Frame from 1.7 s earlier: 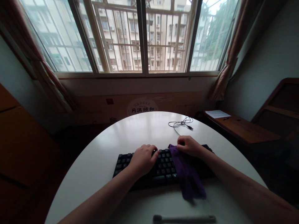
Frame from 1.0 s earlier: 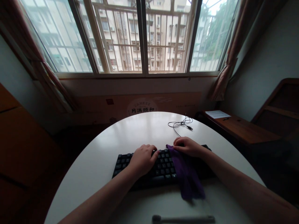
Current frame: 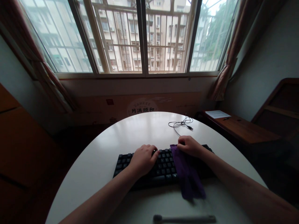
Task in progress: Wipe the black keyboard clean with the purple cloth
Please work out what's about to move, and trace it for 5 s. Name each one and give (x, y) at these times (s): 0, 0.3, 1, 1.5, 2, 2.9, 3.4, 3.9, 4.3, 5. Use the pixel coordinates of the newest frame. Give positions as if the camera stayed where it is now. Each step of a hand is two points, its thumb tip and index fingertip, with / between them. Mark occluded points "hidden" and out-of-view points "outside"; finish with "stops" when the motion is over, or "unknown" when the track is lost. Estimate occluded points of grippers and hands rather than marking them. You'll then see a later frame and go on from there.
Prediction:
purple cloth: (188, 172) (188, 173) (187, 170) (187, 172) (186, 172) (187, 175) (184, 169) (184, 171) (182, 168) (181, 168)
right hand: (179, 145)/(181, 149) (177, 149)/(179, 149) (175, 146)/(177, 148) (178, 152)/(177, 150) (177, 148)/(175, 146) (174, 156)/(173, 152) (175, 152)/(172, 147) (176, 151)/(173, 150) (173, 148)/(170, 147) (174, 151)/(168, 149)

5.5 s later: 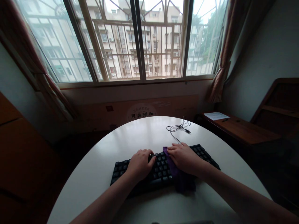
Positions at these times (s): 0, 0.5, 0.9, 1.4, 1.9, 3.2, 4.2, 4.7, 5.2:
purple cloth: (180, 174) (182, 170) (198, 141) (214, 154) (197, 160) (239, 161) (203, 168) (197, 164) (197, 165)
right hand: (169, 155)/(165, 154) (178, 145)/(175, 146) (198, 129)/(196, 129) (214, 143)/(210, 140) (191, 144)/(190, 139) (236, 134)/(226, 136) (190, 152)/(189, 148) (178, 151)/(175, 147) (180, 150)/(178, 145)

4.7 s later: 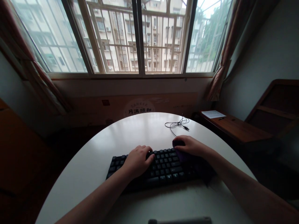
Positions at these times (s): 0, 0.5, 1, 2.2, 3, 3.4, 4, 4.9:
right hand: (176, 148)/(173, 143) (178, 147)/(177, 142) (178, 149)/(175, 150) (178, 149)/(174, 152) (179, 147)/(175, 150) (181, 147)/(179, 149) stops

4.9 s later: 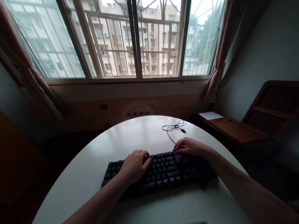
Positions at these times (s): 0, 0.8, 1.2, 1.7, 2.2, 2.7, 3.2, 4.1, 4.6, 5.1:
purple cloth: (194, 166) (198, 168) (198, 167) (199, 166) (198, 165) (196, 168) (197, 166) (202, 145) (200, 143) (201, 138)
right hand: (178, 152)/(176, 153) (182, 153)/(180, 152) (182, 152)/(180, 152) (185, 152)/(184, 151) (182, 152)/(183, 151) (174, 153)/(174, 153) (178, 153)/(176, 152) (208, 120)/(206, 119) (204, 133)/(196, 125) (199, 124)/(193, 124)

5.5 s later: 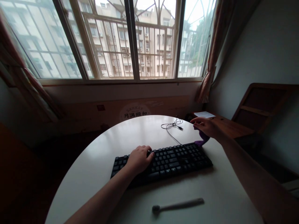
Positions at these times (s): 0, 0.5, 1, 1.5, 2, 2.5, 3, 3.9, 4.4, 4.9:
purple cloth: (202, 136) (188, 148) (193, 147) (195, 147) (191, 147) (194, 147) (197, 147) (192, 147) (201, 143) (221, 127)
right hand: (193, 125)/(191, 123) (189, 144)/(180, 140) (190, 143)/(187, 139) (192, 144)/(188, 140) (185, 146)/(186, 142) (188, 146)/(191, 144) (194, 144)/(193, 144) (186, 144)/(192, 144) (200, 140)/(201, 139) (217, 120)/(215, 119)

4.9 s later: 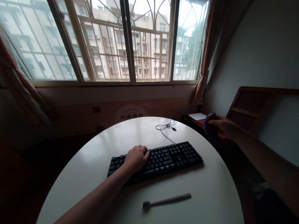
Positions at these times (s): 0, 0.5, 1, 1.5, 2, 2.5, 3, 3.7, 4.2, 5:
purple cloth: (211, 128) (150, 147) (129, 159) (132, 157) (135, 157) (136, 157) (136, 156) (144, 153) (144, 154) (127, 160)
left hand: (150, 151)/(148, 152) (122, 149)/(120, 153) (117, 159)/(114, 161) (118, 158)/(116, 160) (119, 157)/(116, 161) (118, 157)/(116, 160) (118, 157)/(117, 160) (116, 160)/(118, 160) (118, 158)/(116, 160) (118, 158)/(117, 160)
right hand: (207, 121)/(205, 120) (146, 142)/(145, 140) (120, 155)/(118, 154) (119, 168)/(113, 169) (117, 167)/(114, 168) (117, 167)/(113, 167) (117, 166)/(112, 166) (114, 166)/(107, 166) (118, 163)/(117, 166) (122, 159)/(123, 165)

